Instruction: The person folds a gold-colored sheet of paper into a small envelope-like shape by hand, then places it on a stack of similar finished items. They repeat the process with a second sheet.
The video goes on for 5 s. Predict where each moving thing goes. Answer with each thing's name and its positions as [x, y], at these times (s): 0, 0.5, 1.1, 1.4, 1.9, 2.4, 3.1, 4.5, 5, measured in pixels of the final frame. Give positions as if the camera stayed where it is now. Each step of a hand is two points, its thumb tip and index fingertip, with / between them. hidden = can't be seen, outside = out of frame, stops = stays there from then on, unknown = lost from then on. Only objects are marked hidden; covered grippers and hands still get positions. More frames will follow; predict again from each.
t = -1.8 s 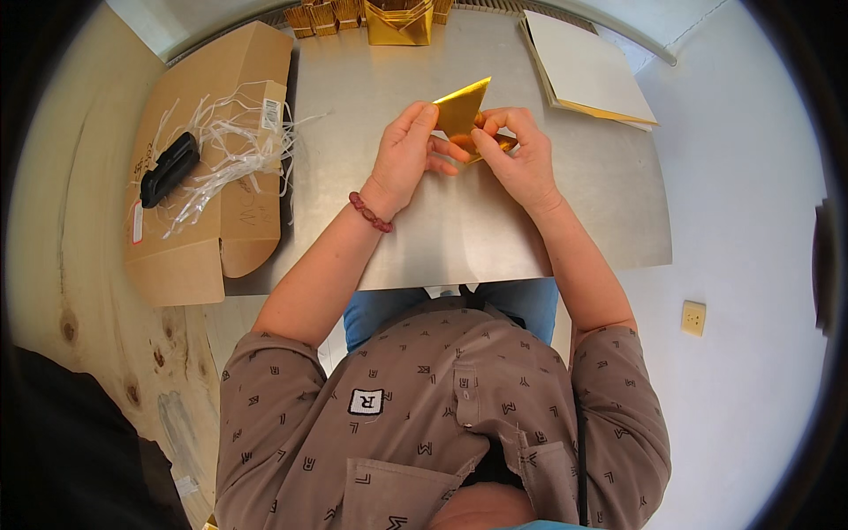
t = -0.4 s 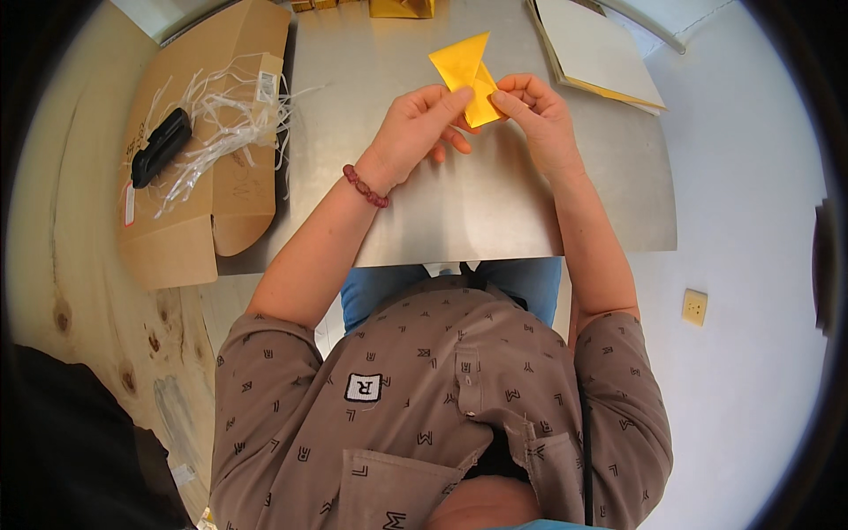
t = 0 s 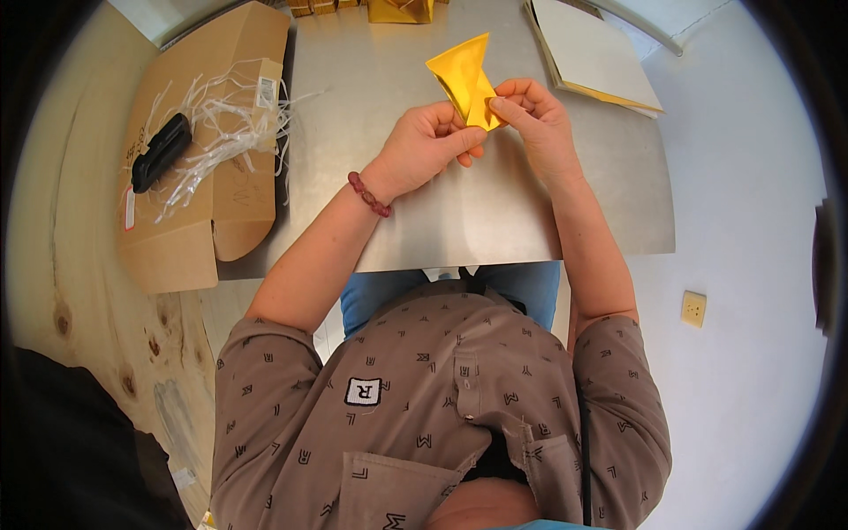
folded gold paper piece: [468, 85] [449, 84] [450, 86] [446, 86] [450, 86] [452, 94] [487, 99] [462, 99] [460, 89]
left hand: [484, 134]/[480, 135] [464, 105]/[465, 103] [474, 127]/[470, 117] [475, 122]/[472, 112] [480, 122]/[479, 112] [479, 132]/[478, 118] [464, 140]/[504, 139] [446, 94]/[451, 82] [453, 99]/[464, 91]
right hand: [494, 100]/[493, 92] [481, 111]/[478, 101] [479, 108]/[479, 116] [474, 107]/[471, 112] [479, 101]/[484, 115] [494, 91]/[499, 107] [511, 92]/[479, 79] [486, 101]/[488, 112] [487, 98]/[497, 117]

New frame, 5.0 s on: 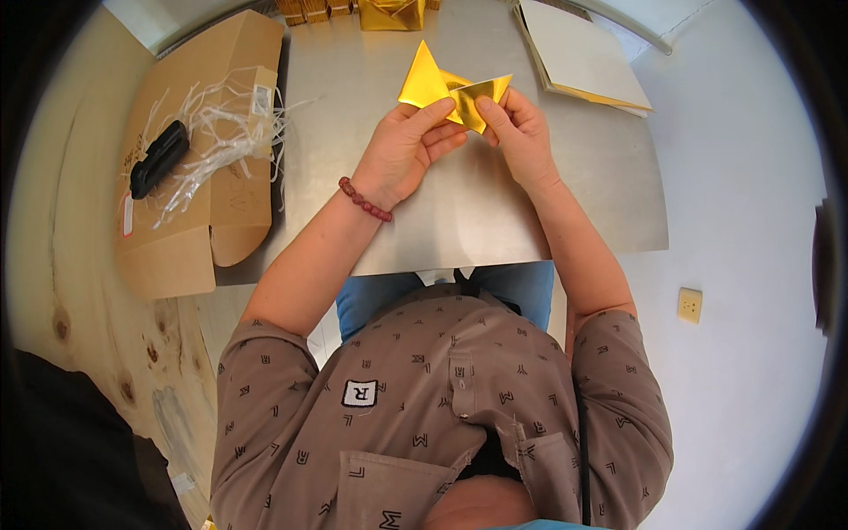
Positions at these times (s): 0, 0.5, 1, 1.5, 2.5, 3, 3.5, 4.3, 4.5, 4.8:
folded gold paper piece: [450, 94] [447, 94] [453, 96] [451, 103] [397, 19] stops
left hand: [444, 104]/[454, 96] [472, 124]/[475, 114] [480, 132]/[480, 120] [480, 139]/[479, 126] [425, 102]/[424, 99] [431, 103]/[435, 104] [426, 102]/[432, 105] [434, 105]/[438, 109] stops
right hand: [477, 102]/[488, 121] [470, 109]/[486, 125] [474, 107]/[491, 124] [489, 94]/[503, 119] [425, 31]/[425, 34] [423, 29]/[431, 28] [444, 42]/[451, 38] [587, 87]/[587, 81] [584, 81]/[587, 81] [582, 84]/[582, 88]

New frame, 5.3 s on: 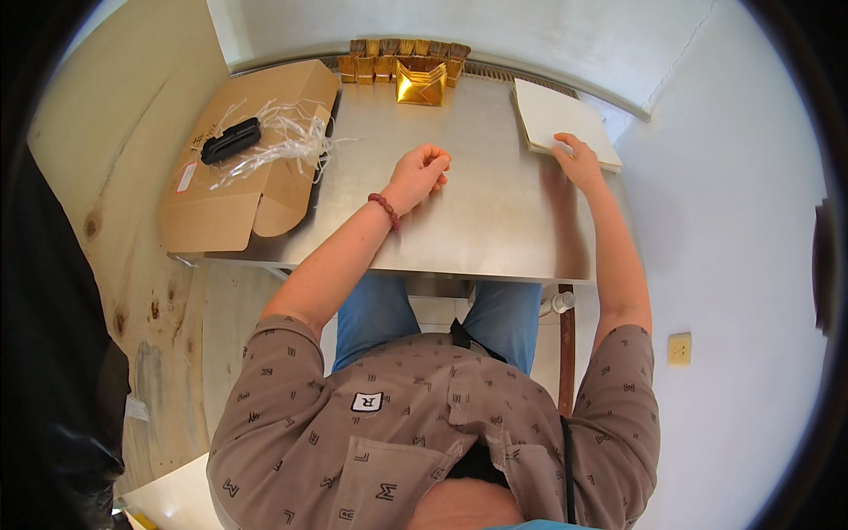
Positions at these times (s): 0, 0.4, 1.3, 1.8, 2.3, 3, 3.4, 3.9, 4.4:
gold foil sheet with white back: [564, 122] [565, 121] [566, 124] [566, 123] [564, 124] [566, 121] [513, 154] [456, 226] [454, 212]
left hand: [447, 158]/[448, 163] [449, 161]/[448, 165] [448, 163]/[446, 168] [448, 164]/[446, 168] [450, 165]/[447, 168] [451, 165]/[449, 169] [453, 182]/[450, 146] [399, 241]/[400, 241] [389, 206]/[383, 195]
right hand: [558, 146]/[558, 144] [560, 144]/[561, 143] [555, 154]/[554, 144] [547, 153]/[549, 142] [545, 148]/[547, 140] [570, 128]/[570, 129] [519, 195]/[519, 188] [494, 276]/[494, 250] [505, 210]/[505, 188]

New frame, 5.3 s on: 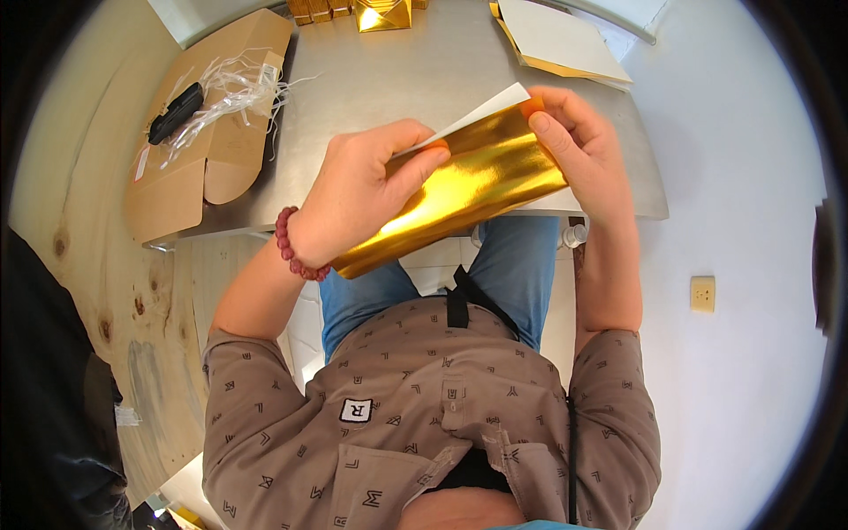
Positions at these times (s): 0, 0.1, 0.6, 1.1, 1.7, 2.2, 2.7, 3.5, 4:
gold foil sheet with white back: [457, 183] [458, 192] [456, 210] [461, 215] [460, 221] [459, 220] [465, 202] [477, 206] [461, 232]
left hand: [435, 159]/[429, 155] [436, 176]/[428, 170] [469, 160]/[462, 158] [463, 157]/[470, 149] [466, 155]/[469, 153] [463, 149]/[461, 156] [433, 105]/[425, 120] [434, 120]/[425, 129] [465, 140]/[454, 139]
right hand: [529, 119]/[519, 107] [524, 131]/[517, 126] [501, 156]/[501, 154] [497, 153]/[500, 150] [495, 153]/[502, 155] [492, 152]/[503, 154] [526, 143]/[525, 135] [571, 118]/[552, 148] [501, 134]/[501, 124]

